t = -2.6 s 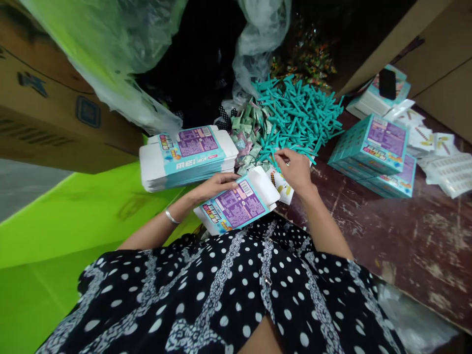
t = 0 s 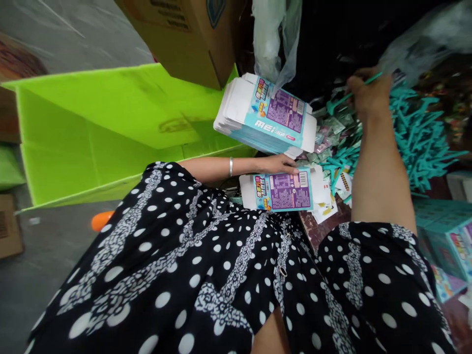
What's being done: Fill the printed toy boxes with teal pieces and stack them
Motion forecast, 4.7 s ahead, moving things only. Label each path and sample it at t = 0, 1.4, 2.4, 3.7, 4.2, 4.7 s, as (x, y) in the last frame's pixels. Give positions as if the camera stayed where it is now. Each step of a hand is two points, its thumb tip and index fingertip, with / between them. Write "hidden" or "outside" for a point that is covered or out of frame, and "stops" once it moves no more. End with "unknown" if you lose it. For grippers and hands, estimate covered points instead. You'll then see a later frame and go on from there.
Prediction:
teal and purple printed toy box: (284, 191) (311, 235) (306, 231) (297, 226) (256, 193) (257, 194)
left hand: (298, 174)/(299, 177) (349, 213)/(334, 200) (335, 206)/(329, 200) (297, 228)/(322, 209) (270, 195)/(271, 193) (270, 194)/(270, 191)
right hand: (349, 78)/(350, 76) (355, 243)/(361, 238) (345, 218)/(337, 212) (338, 245)/(332, 245) unknown

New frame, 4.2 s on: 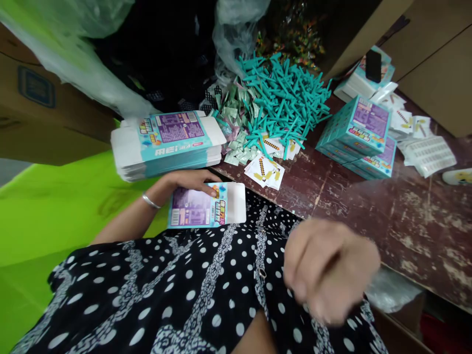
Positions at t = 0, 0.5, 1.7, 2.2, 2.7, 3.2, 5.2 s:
teal and purple printed toy box: (204, 206) (207, 206) (214, 200) (219, 193) (220, 192) (219, 193) (255, 167)
teal plastic toy piece: hidden hidden hidden (248, 139) (260, 43) (235, 38) hidden
left hand: (216, 199)/(220, 195) (216, 197)/(219, 194) (217, 188)/(218, 184) (220, 181)/(222, 177) (222, 179)/(225, 176) (224, 180)/(226, 176) (252, 152)/(248, 152)

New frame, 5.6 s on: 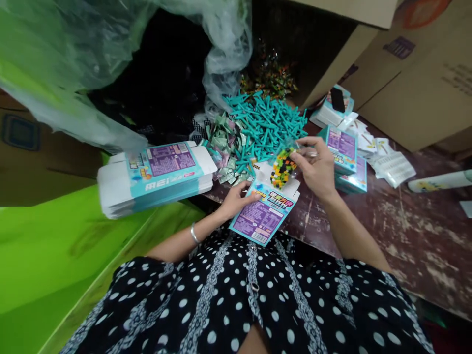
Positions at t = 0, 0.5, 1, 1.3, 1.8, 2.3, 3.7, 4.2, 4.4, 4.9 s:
teal and purple printed toy box: (263, 211) (275, 230) (270, 225) (263, 225) (261, 236) (264, 234) (366, 168) stops
teal and purple printed toy box: (159, 166) (159, 166) (159, 166) (159, 166) (159, 166) (159, 166) (163, 161) (219, 195) (249, 214) (259, 240)
clear bag of colorful small parts: (285, 166) (289, 205) hidden hidden hidden hidden hidden hidden hidden hidden
left hand: (263, 195)/(258, 189) (276, 215)/(270, 203) (271, 211)/(265, 192) (259, 206)/(257, 193) (266, 201)/(254, 200) (268, 201)/(266, 203) (171, 169)/(176, 167) unknown
right hand: (290, 151)/(293, 144) (283, 193)/(284, 196) (292, 185)/(282, 195) (289, 211)/(287, 206) (282, 211)/(287, 213) (278, 207)/(268, 205) (363, 178)/(373, 184) (356, 185)/(345, 179) (283, 204)/(286, 182) (279, 256)/(269, 247)

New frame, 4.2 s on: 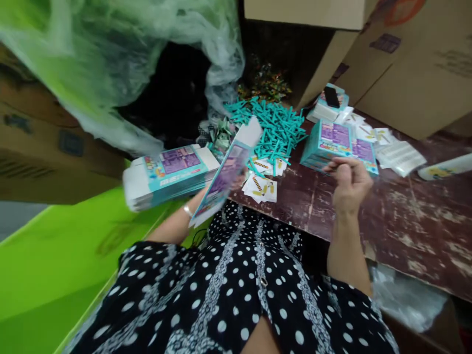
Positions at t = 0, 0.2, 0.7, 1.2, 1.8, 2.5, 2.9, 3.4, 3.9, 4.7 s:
teal and purple printed toy box: (219, 182) (244, 194) (256, 219) (272, 195) (258, 212) (250, 213) (248, 219) (262, 196) (208, 225) (219, 212)
white instruction card: hidden hidden hidden hidden hidden hidden hidden hidden (256, 189) (274, 171)
right hand: (340, 165)/(332, 163) (273, 184)/(275, 166) (274, 233)/(267, 230) (294, 185)/(299, 165) (275, 189)/(281, 189) (259, 188)/(252, 188) (258, 200)/(249, 194) (282, 205)/(283, 199) (252, 202)/(254, 191) (283, 175)/(281, 177)

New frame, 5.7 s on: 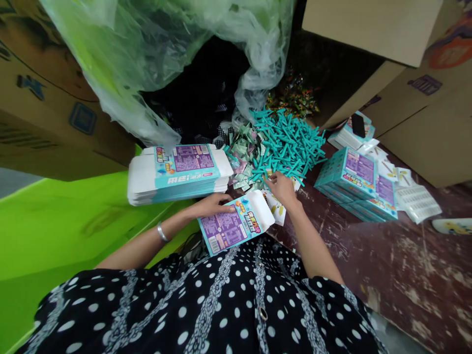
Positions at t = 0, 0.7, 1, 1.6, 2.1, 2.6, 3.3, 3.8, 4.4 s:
teal and purple printed toy box: (235, 223) (234, 223) (234, 223) (233, 224) (240, 221) (269, 211) (272, 211) (272, 213) (270, 208)
teal plastic toy piece: hidden (249, 157) (262, 142) (217, 117) (318, 110) (312, 171) hidden hidden hidden
small pink sachet: hidden (240, 165) (250, 148) (214, 132) (299, 120) (296, 185) (316, 178) hidden hidden
black toothed plastic piece: hidden hidden hidden hidden (276, 135) (288, 182) (285, 183) (281, 183) (275, 178)
left hand: (237, 210)/(234, 209) (236, 211)/(234, 210) (235, 212)/(234, 209) (236, 213)/(233, 210) (240, 208)/(238, 206) (264, 201)/(261, 196) (264, 204)/(261, 198) (265, 206)/(261, 198) (264, 202)/(259, 196)
right hand: (268, 180)/(270, 178) (243, 166)/(248, 171) (250, 146)/(255, 149) (209, 133)/(209, 129) (299, 108)/(302, 128) (290, 183)/(292, 181) (317, 173)/(315, 170) (290, 177)/(283, 172) (280, 184)/(278, 190)

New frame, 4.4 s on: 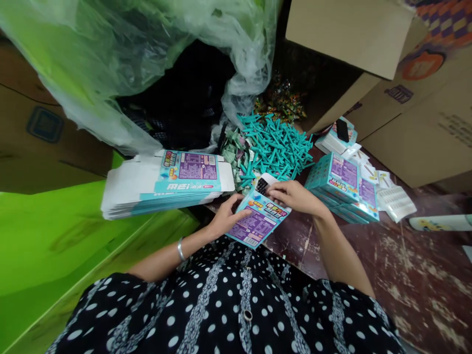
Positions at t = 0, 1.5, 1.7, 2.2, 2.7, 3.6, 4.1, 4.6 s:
teal and purple printed toy box: (258, 216) (258, 209) (257, 212) (270, 234) (270, 236) (271, 248) (267, 249) (265, 253)
clear bag of colorful small parts: hidden (290, 109) (300, 108) (299, 207) (293, 210) hidden hidden hidden
left hand: (252, 211)/(247, 204) (249, 205)/(246, 202) (249, 205)/(246, 203) (263, 224)/(258, 214) (263, 226)/(257, 216) (264, 239)/(258, 225) (258, 241)/(261, 208) (266, 220)/(256, 222)
right hand: (268, 192)/(266, 198) (287, 120)/(289, 118) (304, 112)/(306, 108) (314, 212)/(317, 205) (298, 217)/(307, 205) (292, 231)/(297, 239) (299, 243)/(291, 230) (295, 238)/(295, 238)

